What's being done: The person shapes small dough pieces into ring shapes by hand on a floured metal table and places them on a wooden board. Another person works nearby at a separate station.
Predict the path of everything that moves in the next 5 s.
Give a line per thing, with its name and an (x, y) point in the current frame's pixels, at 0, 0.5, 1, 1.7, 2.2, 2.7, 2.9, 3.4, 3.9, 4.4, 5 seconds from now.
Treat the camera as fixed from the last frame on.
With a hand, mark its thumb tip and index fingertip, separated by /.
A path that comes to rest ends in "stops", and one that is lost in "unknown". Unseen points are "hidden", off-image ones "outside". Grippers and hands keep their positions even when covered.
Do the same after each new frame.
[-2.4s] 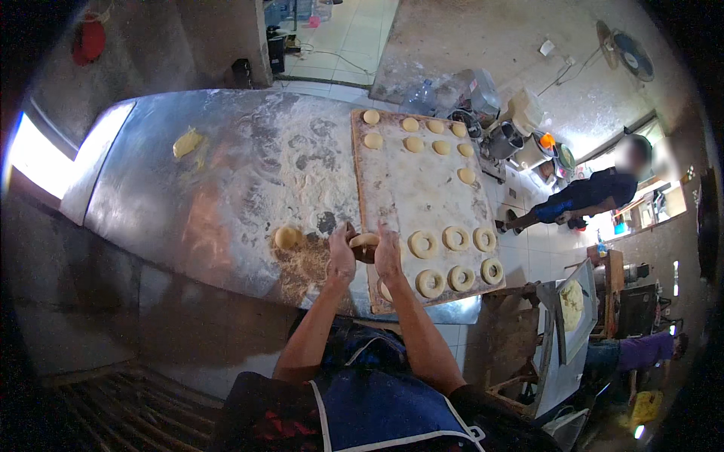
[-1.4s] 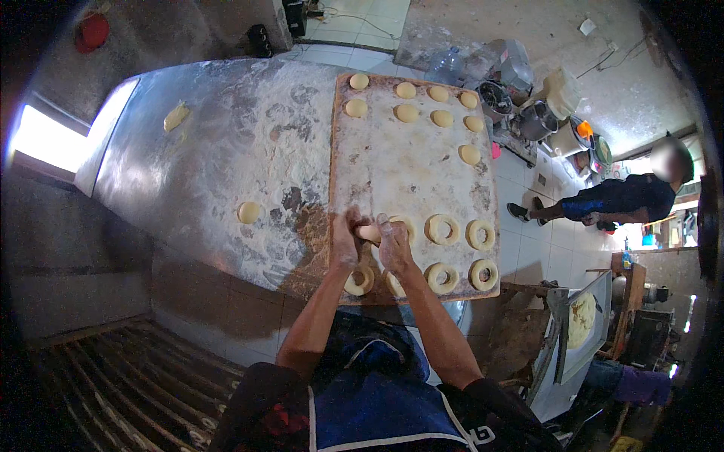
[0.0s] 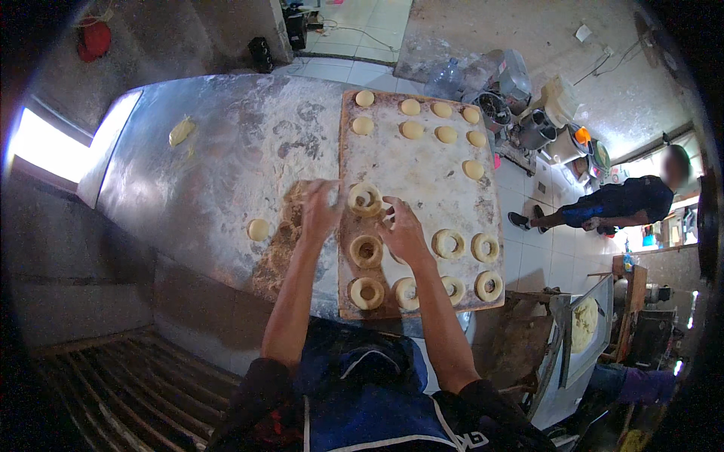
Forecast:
pale dough piece: (259, 229) (263, 233) (269, 241) (255, 256) (283, 248) (306, 256) (316, 255) (353, 250) (384, 247) (402, 233) (411, 203)
left hand: (334, 195)/(329, 185) (264, 235)/(257, 223) (270, 244)/(274, 237) (260, 252)/(262, 235) (274, 229)/(286, 235) (293, 231)/(308, 236) (302, 233)/(317, 241) (321, 226)/(338, 225) (359, 221)/(368, 224) (377, 208)/(386, 209) (404, 196)/(395, 182)
right hand: (383, 224)/(388, 201) (324, 275)/(325, 259) (281, 249)/(285, 233) (266, 252)/(265, 230) (295, 232)/(293, 249) (307, 245)/(310, 258) (314, 250)/(321, 261) (358, 246)/(355, 262) (391, 240)/(384, 257) (406, 225)/(396, 236) (422, 230)/(439, 210)

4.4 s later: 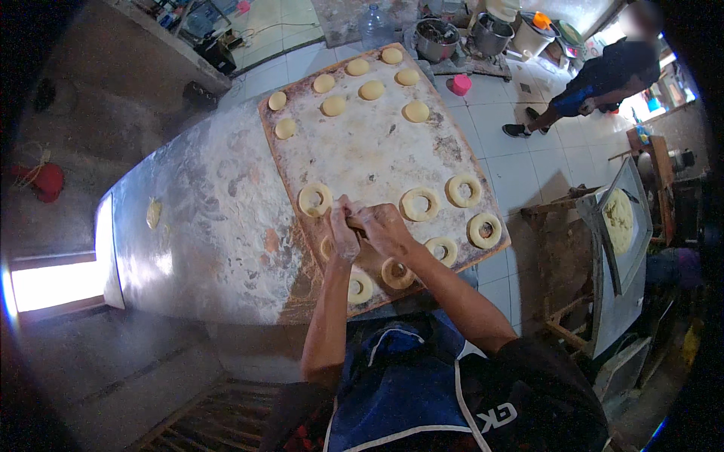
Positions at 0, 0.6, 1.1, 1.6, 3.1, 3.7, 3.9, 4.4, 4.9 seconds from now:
pale dough ring: (315, 200) (315, 200) (317, 207) (298, 264) (317, 234) (316, 206) stops
pale dough piece: (354, 220) (361, 179) stops
pale dough piece: (416, 111) (416, 111) (416, 111) (416, 111) (416, 111) (416, 111) (415, 112) (286, 225) (249, 268)
left hand: (327, 204)/(339, 198) (354, 175)/(341, 165) (315, 214)/(307, 196) (273, 248)/(283, 241) (291, 215)/(301, 211) (311, 200)/(303, 194) (297, 213)/(287, 206) (249, 293)/(245, 287) (252, 277)/(252, 268)
right hand: (350, 214)/(354, 223) (386, 201)/(393, 174) (335, 225)/(335, 201) (299, 245)/(296, 251) (309, 234)/(318, 234) (414, 118)/(426, 102) (415, 115)/(424, 102) (296, 227)/(293, 212) (261, 258)/(259, 244)

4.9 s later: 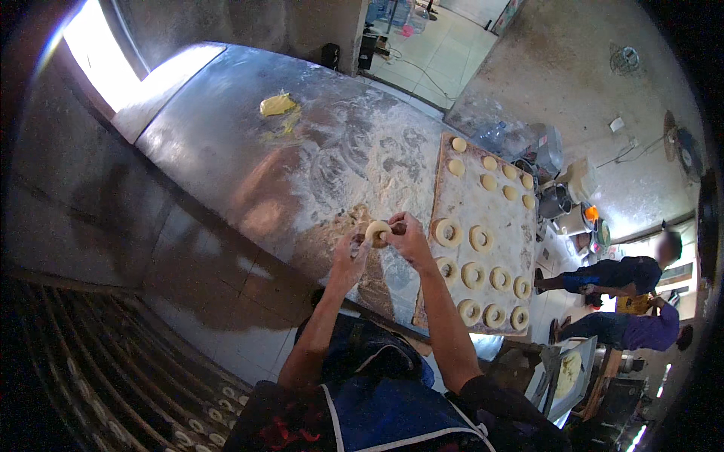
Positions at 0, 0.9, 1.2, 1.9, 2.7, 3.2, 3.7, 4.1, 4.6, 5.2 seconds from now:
pale dough piece: (378, 234) (364, 239) (386, 246) (432, 258) (509, 252) (505, 245) stops
pale dough piece: (488, 181) (488, 181) (488, 181) (488, 181) (488, 181) (488, 181) (479, 179) (486, 186) (353, 224) (366, 226)
pale dough piece: (528, 201) (528, 201) (528, 201) (528, 201) (528, 201) (528, 201) (518, 202) (521, 209) (393, 220) (394, 221)
left hand: (365, 242)/(363, 235) (354, 241)/(352, 222) (368, 225)/(367, 228) (410, 230)/(419, 245) (492, 231)/(489, 235) (500, 237)/(497, 229) (487, 183)/(483, 173) (486, 194)/(485, 182) (355, 224)/(349, 213) (360, 231)/(361, 226)
right hand: (384, 234)/(390, 223) (385, 228)/(384, 224) (389, 229)/(374, 252) (438, 249)/(426, 256) (516, 251)/(510, 253) (515, 256)/(527, 246) (513, 206)/(516, 198) (518, 214)/(523, 208) (395, 224)/(400, 210) (367, 234)/(371, 221)

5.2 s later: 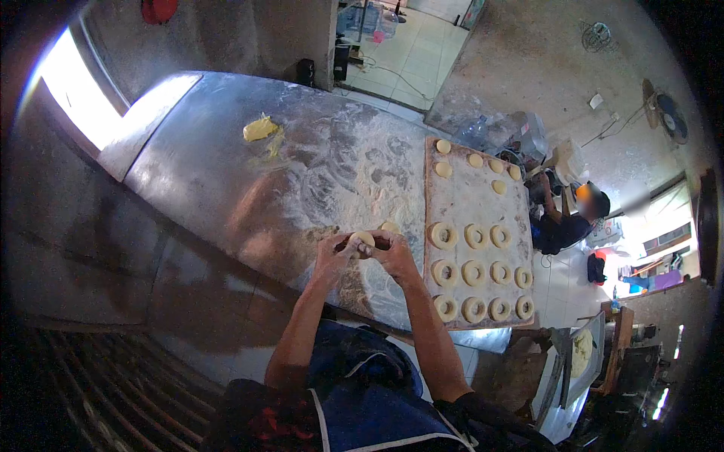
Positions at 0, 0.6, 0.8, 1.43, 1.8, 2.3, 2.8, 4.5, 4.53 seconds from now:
pale dough piece: (362, 241) (367, 253) (370, 250) (414, 258) (447, 262) (483, 261) (508, 260) (521, 243) (521, 243)
pale dough piece: (389, 228) (389, 228) (389, 228) (389, 228) (389, 228) (389, 228) (389, 228) (365, 257) (362, 259)
left hand: (357, 246)/(358, 241) (356, 256)/(351, 239) (351, 240)/(351, 236) (387, 239)/(402, 247) (435, 243)/(438, 243) (476, 240)/(477, 250) (504, 241)/(502, 250) (364, 264)/(360, 243) (359, 267)/(356, 246)
right hand: (364, 248)/(367, 234) (371, 232)/(365, 228) (393, 228)/(380, 238) (427, 247)/(412, 256) (462, 248)/(446, 268) (500, 254)/(484, 268) (523, 254)/(511, 270) (414, 283)/(411, 276) (404, 288)/(402, 280)

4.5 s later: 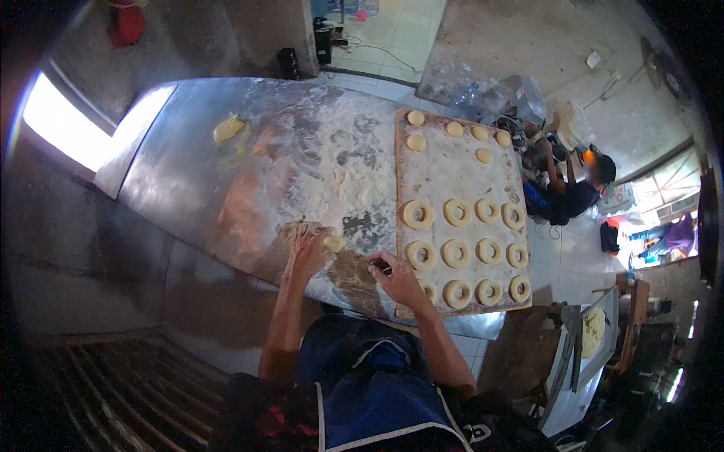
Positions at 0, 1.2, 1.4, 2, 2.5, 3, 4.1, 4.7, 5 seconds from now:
pale dough piece: (334, 243) (335, 254) (348, 250) (385, 243) (411, 240) (426, 218) (416, 177) stops
pale dough piece: (416, 142) (416, 142) (416, 142) (416, 142) (416, 142) (416, 142) (416, 142) (347, 198) (330, 216)
pale dough ball: (483, 155) (483, 155) (483, 155) (483, 155) (483, 155) (483, 155) (477, 155) (409, 179) (356, 193)
left hand: (333, 251)/(329, 230) (334, 257)/(337, 241) (345, 259)/(343, 236) (370, 227)/(376, 234) (394, 212)/(403, 225) (420, 193)/(419, 203) (405, 148)/(394, 147) (355, 200)/(348, 192) (325, 215)/(317, 209)
right hand: (374, 270)/(371, 262) (339, 260)/(338, 233) (367, 233)/(357, 242) (389, 232)/(389, 250) (412, 235)/(410, 230) (428, 207)/(430, 228) (475, 157)/(480, 147) (411, 187)/(412, 175) (365, 191)/(374, 164)

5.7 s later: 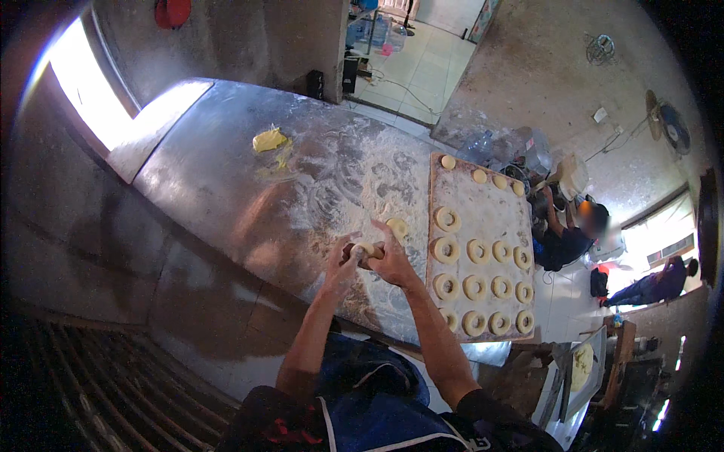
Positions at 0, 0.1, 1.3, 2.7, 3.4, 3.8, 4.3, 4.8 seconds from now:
pale dough piece: (364, 251) (359, 250) (410, 257) (471, 225) stops
pale dough piece: (480, 175) (480, 175) (480, 175) (480, 175) (379, 246) (362, 260) (351, 280) hidden
left hand: (360, 249)/(359, 235) (358, 252)/(355, 235) (391, 239)/(403, 252) (465, 220)/(464, 206) (356, 304)/(353, 299) (356, 276)/(350, 268) (352, 278)/(349, 265) (349, 259)/(352, 256)
right hand: (367, 259)/(370, 228) (365, 257)/(365, 229) (413, 250)/(407, 260) (473, 193)/(481, 186) (379, 252)/(377, 238) (368, 264)/(373, 252) (359, 290)/(359, 267) (355, 276)/(358, 272)

